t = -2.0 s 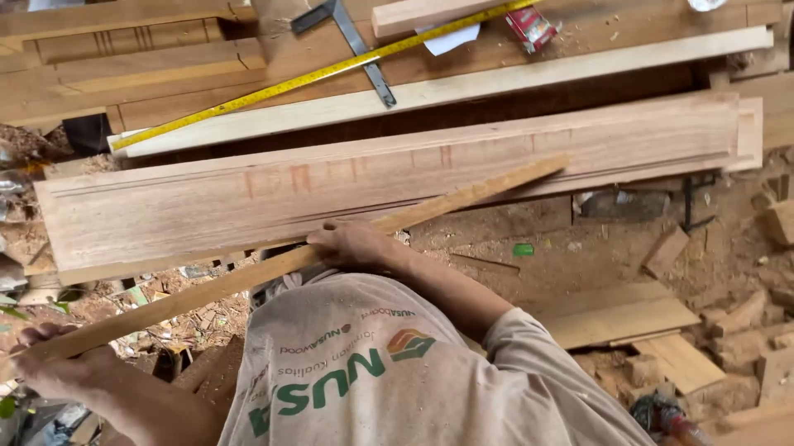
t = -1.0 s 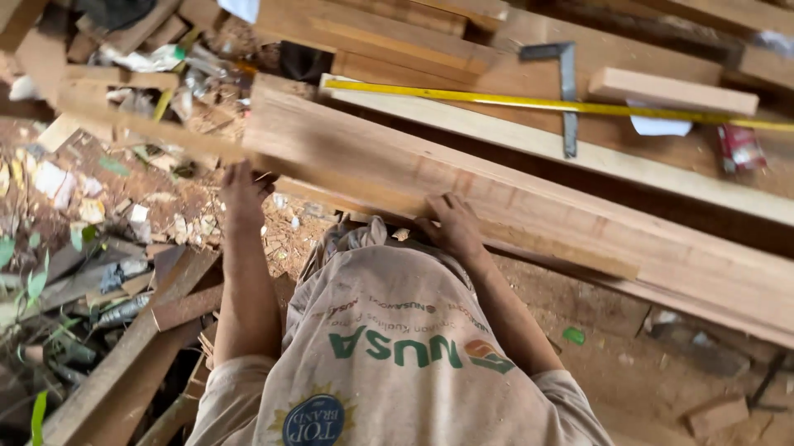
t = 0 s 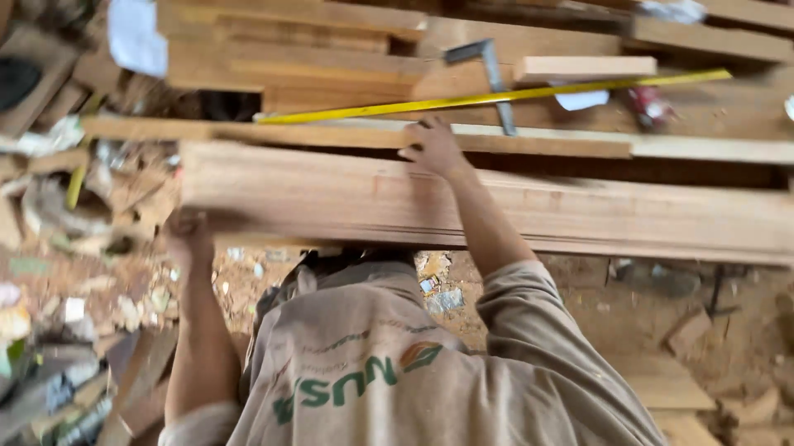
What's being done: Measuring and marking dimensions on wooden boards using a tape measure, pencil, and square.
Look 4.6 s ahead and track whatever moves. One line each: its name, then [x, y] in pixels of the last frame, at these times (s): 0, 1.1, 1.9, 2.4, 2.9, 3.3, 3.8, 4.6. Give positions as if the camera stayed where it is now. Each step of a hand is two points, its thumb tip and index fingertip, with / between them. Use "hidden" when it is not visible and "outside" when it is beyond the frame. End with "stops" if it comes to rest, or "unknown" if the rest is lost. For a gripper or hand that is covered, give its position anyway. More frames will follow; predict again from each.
long thin wooden strip: [360, 138] [320, 122] stops
yellow measuring tape blade: [496, 98] [508, 97] [445, 169] [435, 187] [420, 192] [392, 197] [398, 200] [406, 196]
long grooved wooden panel: [496, 208] [528, 220] [528, 220] [445, 206] [451, 212] [429, 214] [440, 207] [462, 197]
left hand: [210, 219]/[187, 213] [231, 295]/[218, 302] [291, 290]/[279, 289] [202, 221]/[169, 224] [199, 214]/[185, 220] [177, 245]/[185, 238] [180, 218]/[176, 214] [155, 169]/[137, 159]
right hand: [401, 151]/[405, 130] [456, 108]/[458, 99] [437, 152]/[441, 151] [423, 174]/[430, 169] [427, 180]/[428, 176] [421, 183]/[415, 181] [397, 195]/[395, 188] [408, 191]/[399, 188]

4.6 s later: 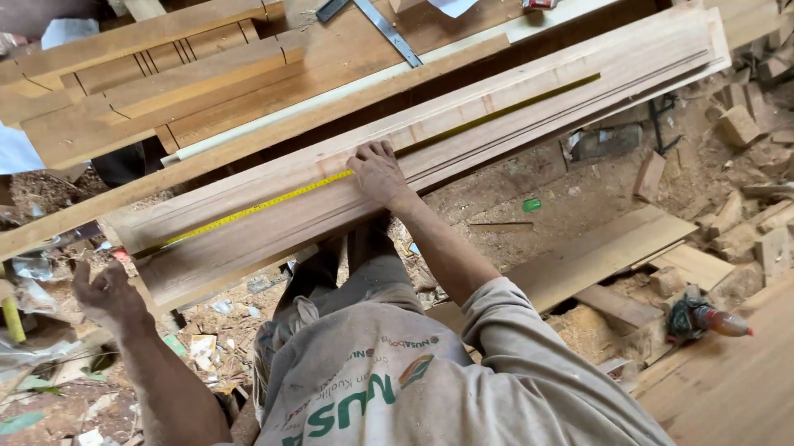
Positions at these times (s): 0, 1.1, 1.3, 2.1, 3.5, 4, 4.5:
yellow measuring tape blade: [366, 168] [320, 142] [311, 151] [272, 159] [266, 164] [267, 163] [281, 157]
long grooved wooden panel: [416, 149] [391, 143] [411, 152] stops
left hand: [104, 264]/[80, 263] [150, 274]/[145, 267] [82, 268]/[85, 262] [93, 236]/[94, 242] [93, 238]/[99, 241] [93, 238]/[98, 242] [133, 239]/[122, 237]
right hand: [364, 167]/[354, 169] [318, 144]/[311, 142] [308, 150]/[302, 152] [299, 152]/[292, 154] stops

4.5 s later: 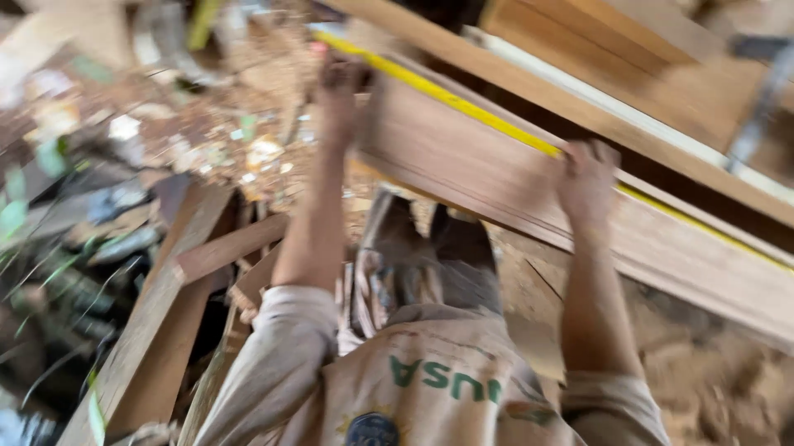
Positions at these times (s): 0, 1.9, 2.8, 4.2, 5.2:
yellow measuring tape blade: [571, 159] [548, 153] [631, 183] [648, 204] [702, 220]
right hand: [568, 159]/[564, 148] [753, 253]/[760, 247] [762, 255]/[772, 253] unknown

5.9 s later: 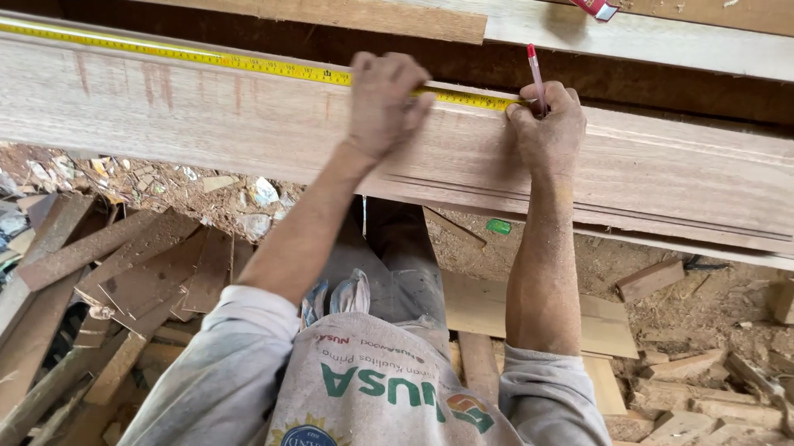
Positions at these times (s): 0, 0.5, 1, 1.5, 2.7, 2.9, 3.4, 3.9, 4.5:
yellow measuring tape blade: [236, 62] [252, 62] [282, 66] [306, 67] [329, 68] [328, 68] [336, 70] [335, 69] hidden
pen with red end: [536, 77] [546, 81] [563, 156] [537, 146] [535, 143] [535, 143] [534, 143] [534, 143] [570, 145]
left hand: [430, 90]/[425, 81] [487, 95]/[476, 95] [487, 93]/[475, 94] [486, 85]/[477, 88] [485, 82]/[476, 85] [483, 80]/[475, 85] [482, 79]/[473, 85] [482, 81]/[473, 86] [484, 87]/[474, 91]
right hand: [516, 110]/[521, 99] [522, 106]/[534, 92] [543, 131]/[527, 129] [514, 122]/[517, 125] [514, 117]/[519, 121] [514, 118]/[518, 122] [514, 118]/[518, 122] [513, 119]/[518, 123] [546, 124]/[538, 123]

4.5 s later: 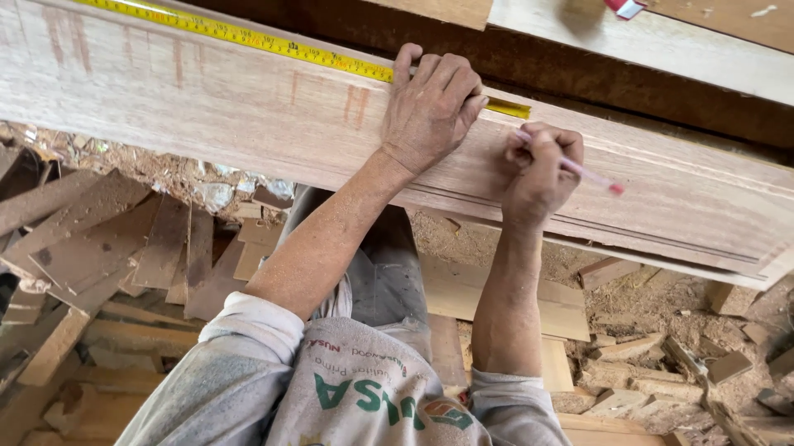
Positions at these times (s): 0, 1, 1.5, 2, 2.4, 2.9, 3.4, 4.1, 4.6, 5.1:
yellow measuring tape blade: hidden [168, 185] [433, 221] [723, 227] [755, 189] [733, 179] [726, 176] [714, 174] stops
pen with red end: [568, 164] [597, 341] [453, 237] [735, 202] [768, 167] [772, 160] [773, 160] hidden hidden hidden
left hand: [481, 87]/[470, 91] [208, 205]/[179, 191] [437, 218]/[436, 208] [422, 118]/[411, 106] [492, 116]/[465, 95] [489, 105]/[473, 101] [468, 104]/[467, 105] [478, 102]/[470, 110] [482, 105]/[469, 111] [484, 107]/[469, 110]
right hand: [545, 136]/[537, 135] [579, 330]/[588, 324] [447, 237]/[457, 234] [710, 212]/[713, 213] [755, 167]/[755, 172] [741, 158]/[753, 171] [745, 157]/[749, 170] [741, 153]/[732, 168] [737, 156]/[722, 179] [740, 158]/[726, 178]

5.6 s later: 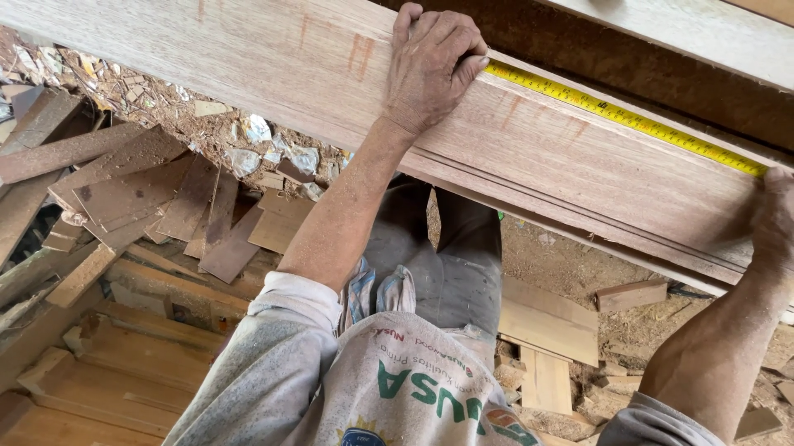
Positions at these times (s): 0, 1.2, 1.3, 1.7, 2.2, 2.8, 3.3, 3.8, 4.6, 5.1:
yellow measuring tape blade: [738, 161] outside outside outside outside outside outside outside outside outside
left hand: [490, 53]/[478, 60] [493, 54]/[475, 56] [490, 54]/[476, 55] [471, 52]/[473, 53] [466, 46]/[466, 50] [747, 162]/[744, 136] outside outside outside outside
right hand: [779, 164]/[761, 182] outside outside outside outside outside outside outside outside outside

